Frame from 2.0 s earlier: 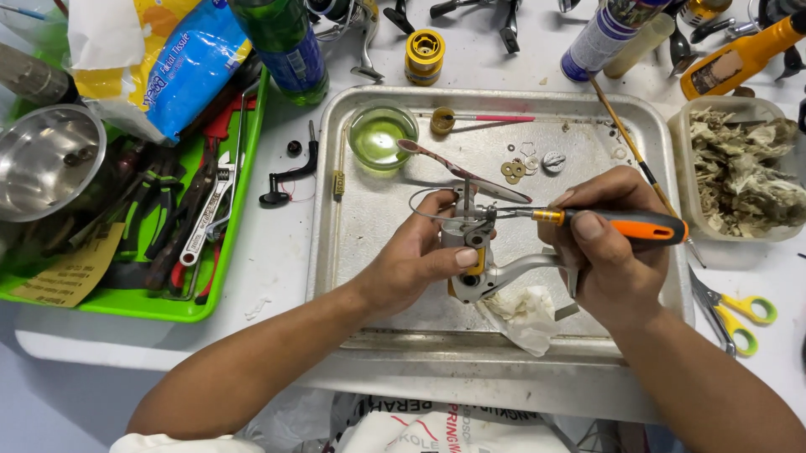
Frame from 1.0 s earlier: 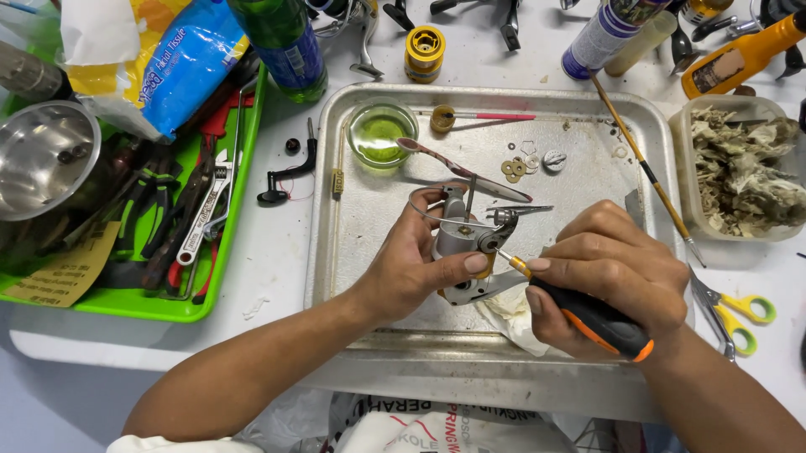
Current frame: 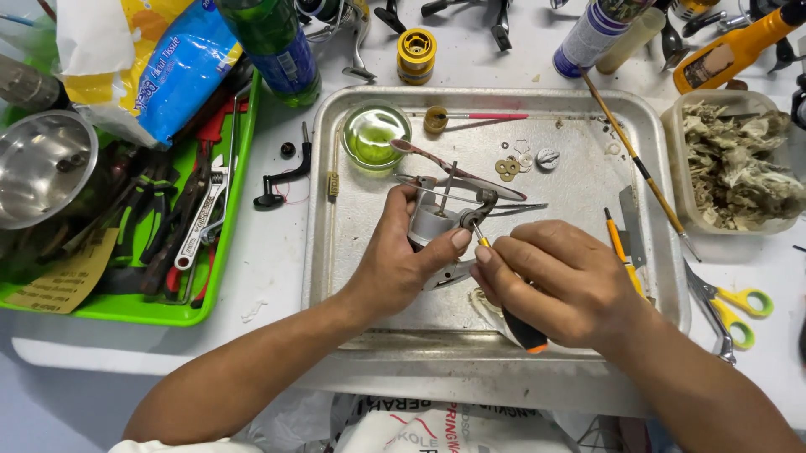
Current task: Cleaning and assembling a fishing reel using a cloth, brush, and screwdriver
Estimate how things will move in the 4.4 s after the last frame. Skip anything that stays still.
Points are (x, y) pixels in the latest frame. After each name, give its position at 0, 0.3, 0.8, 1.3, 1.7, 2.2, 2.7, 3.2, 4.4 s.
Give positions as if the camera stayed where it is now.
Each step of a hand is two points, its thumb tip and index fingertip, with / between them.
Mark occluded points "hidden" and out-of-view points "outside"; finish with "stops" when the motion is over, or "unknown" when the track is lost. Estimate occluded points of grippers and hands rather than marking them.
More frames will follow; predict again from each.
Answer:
silver spinning fishing reel: (441, 234) (447, 238) (440, 229) (452, 239) (443, 243) (428, 238) (443, 273) (430, 253) (440, 275)
orange and black screwdriver: (510, 296) (560, 256) (509, 285) (565, 214) (593, 205) (590, 219) (572, 256) (529, 275) (542, 275)
crumpled stained white tissue: (494, 312) (494, 312) (494, 312) (494, 312) (494, 312) (494, 312) (494, 312) (494, 312) (472, 313)
left hand: (463, 235)/(436, 198) (470, 247)/(443, 187) (460, 227)/(432, 191) (475, 250)/(451, 192) (448, 247)/(454, 199) (410, 229)/(454, 165) (448, 272)/(491, 221) (435, 231)/(474, 203) (431, 268)/(490, 235)
right hand: (478, 269)/(490, 258) (504, 255)/(509, 244) (477, 256)/(485, 247) (528, 230)/(526, 221) (567, 224)/(554, 206) (557, 232)/(559, 215) (547, 267)/(547, 263) (514, 288)/(499, 271) (522, 285)/(508, 270)

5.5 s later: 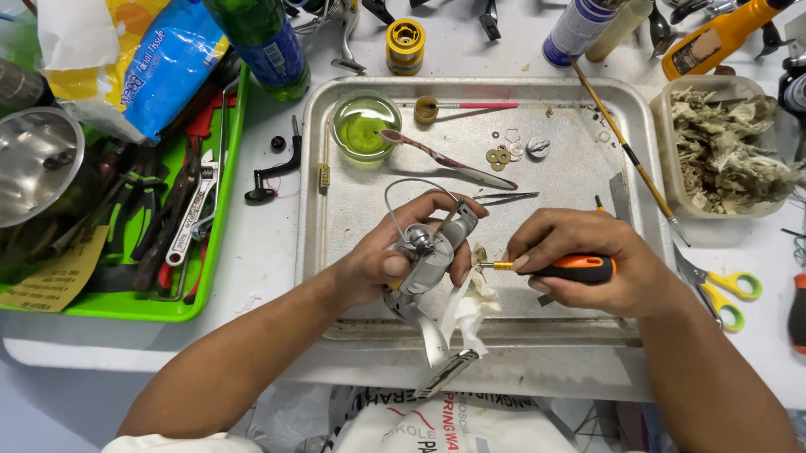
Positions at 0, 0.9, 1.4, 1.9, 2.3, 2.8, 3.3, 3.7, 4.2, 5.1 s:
silver spinning fishing reel: (426, 266) (444, 236) (432, 219) (430, 219) (428, 217) (421, 216) (422, 222) (423, 218) (412, 238) (420, 230)
orange and black screwdriver: (552, 267) (598, 272) (524, 249) (523, 246) (523, 245) (516, 241) (516, 215) (532, 235) (563, 194) (576, 206)
crumpled stained white tissue: (467, 299) (474, 248) (458, 232) (457, 231) hidden hidden hidden hidden (453, 233) (454, 232)
left hand: (401, 267)/(481, 215) (440, 217)/(448, 173) (423, 189)/(432, 175) (424, 190)/(429, 166) (428, 197)/(420, 163) (431, 201)/(405, 160) (425, 203)/(420, 164) (419, 194)/(414, 162) (397, 206)/(431, 168) (414, 199)/(420, 166)
right hand: (532, 288)/(521, 273) (560, 280)/(568, 243) (493, 247)/(503, 227) (491, 243)/(505, 223) (492, 243)/(504, 221) (489, 249)/(493, 226) (507, 234)/(493, 205) (506, 245)/(505, 216) (544, 209)/(550, 181) (553, 217)/(556, 190)

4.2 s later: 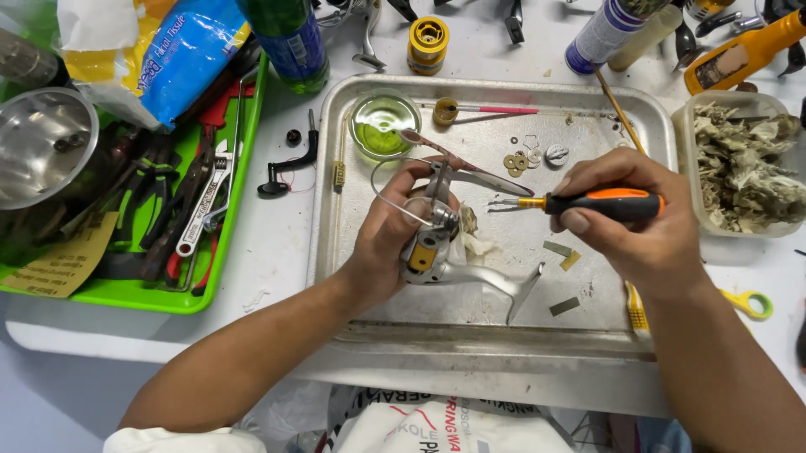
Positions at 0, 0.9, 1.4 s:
silver spinning fishing reel: (431, 240) (438, 233) (443, 227)
orange and black screwdriver: (587, 204) (601, 217) (542, 267)
left hand: (420, 208)/(452, 170) (435, 201)/(440, 168) (440, 199)/(437, 170)
right hand: (567, 218)/(574, 190) (577, 226)/(581, 200) (511, 269)/(517, 245)

